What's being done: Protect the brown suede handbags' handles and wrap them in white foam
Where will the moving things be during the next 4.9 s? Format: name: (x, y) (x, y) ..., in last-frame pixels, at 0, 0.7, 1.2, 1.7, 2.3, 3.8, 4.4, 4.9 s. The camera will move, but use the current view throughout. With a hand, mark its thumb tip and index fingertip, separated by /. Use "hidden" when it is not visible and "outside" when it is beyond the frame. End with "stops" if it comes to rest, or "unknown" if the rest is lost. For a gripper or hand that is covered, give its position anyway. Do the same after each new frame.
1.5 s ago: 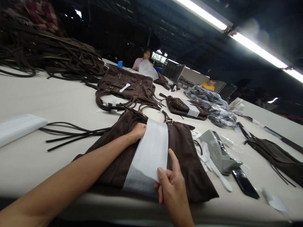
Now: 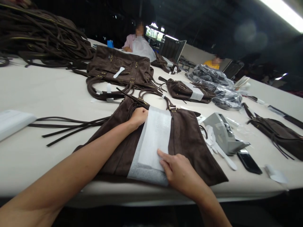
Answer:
brown suede handbag: (151, 145) (153, 144) (142, 142) (148, 136) (148, 136) (147, 141) (142, 143) (144, 141)
piece of clear tape: hidden hidden hidden hidden (248, 133) (164, 168) (163, 165) (162, 169)
left hand: (149, 112)/(149, 116) (162, 156)/(165, 138) (158, 159)/(166, 145) (158, 157)/(165, 145) (158, 156)/(165, 145) (161, 161)/(167, 146) unknown
right hand: (163, 162)/(157, 152) (165, 168)/(160, 161) (184, 189)/(173, 179) unknown

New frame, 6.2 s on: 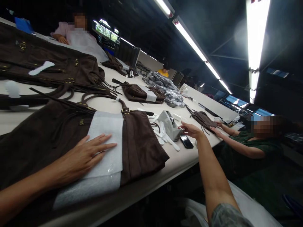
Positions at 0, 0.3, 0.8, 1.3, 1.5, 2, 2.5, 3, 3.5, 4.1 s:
brown suede handbag: (90, 151) (89, 150) (90, 150) (85, 154) (90, 153) (90, 153) (84, 155) (85, 154) (85, 153) (88, 153)
white foam wrap strip: (100, 156) (101, 156) (100, 156) (101, 153) (102, 151) (101, 149) (96, 150) (97, 152) (99, 153) (100, 156)
piece of clear tape: hidden hidden (185, 133) (185, 143) (158, 159) (96, 173) (96, 173) (97, 181) (96, 178) (96, 178)
left hand: (102, 152)/(114, 146) (102, 152)/(114, 146) (102, 153)/(113, 146) (104, 153)/(116, 147) (104, 154)/(116, 146) (102, 159)/(114, 146) (103, 158)/(115, 146) (103, 170)/(114, 147) (98, 153)/(113, 147) (94, 153)/(111, 146)
right hand: (180, 122)/(179, 128) (178, 124)/(179, 126) (185, 132)/(186, 135) (185, 141)/(185, 144) (161, 161)/(162, 158) (93, 176)/(96, 176) (86, 177)/(104, 171) (92, 184)/(106, 183) (177, 142)/(179, 143) (178, 124)/(179, 127)

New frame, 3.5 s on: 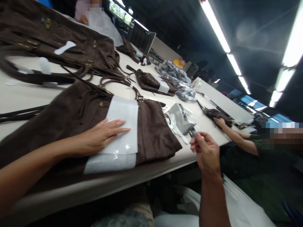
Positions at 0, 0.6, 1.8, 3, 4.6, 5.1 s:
brown suede handbag: (107, 132) (109, 132) (110, 136) (108, 134) (115, 134) (125, 98)
white foam wrap strip: (118, 134) (118, 137) (120, 136) (116, 132) (121, 132) (108, 98)
piece of clear tape: hidden hidden (194, 140) (109, 148) hidden hidden
left hand: (118, 134)/(129, 131) (114, 133)/(128, 130) (113, 136)/(129, 131) (114, 138)/(126, 130) (110, 177)/(128, 144) (107, 103)/(108, 95)
right hand: (193, 135)/(193, 136) (191, 119)/(191, 121) (196, 135)/(196, 140) (100, 154)/(117, 140) unknown

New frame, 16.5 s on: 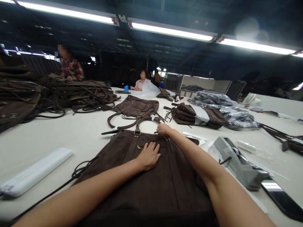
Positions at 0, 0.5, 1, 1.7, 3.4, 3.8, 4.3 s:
brown suede handbag: (144, 180) (136, 174) (137, 175) (140, 174) (142, 176) stops
left hand: (160, 155)/(159, 146) (158, 158)/(158, 148) (158, 157)/(159, 148) (144, 143)/(145, 136) (139, 136)/(142, 130) (142, 137)/(146, 135) (142, 138)/(145, 130)
right hand: (154, 132)/(157, 133) (148, 131)/(152, 134) (149, 128)/(150, 130) (153, 134)/(155, 135) (145, 132)/(148, 134) (149, 131)/(151, 133) (147, 129)/(147, 132)

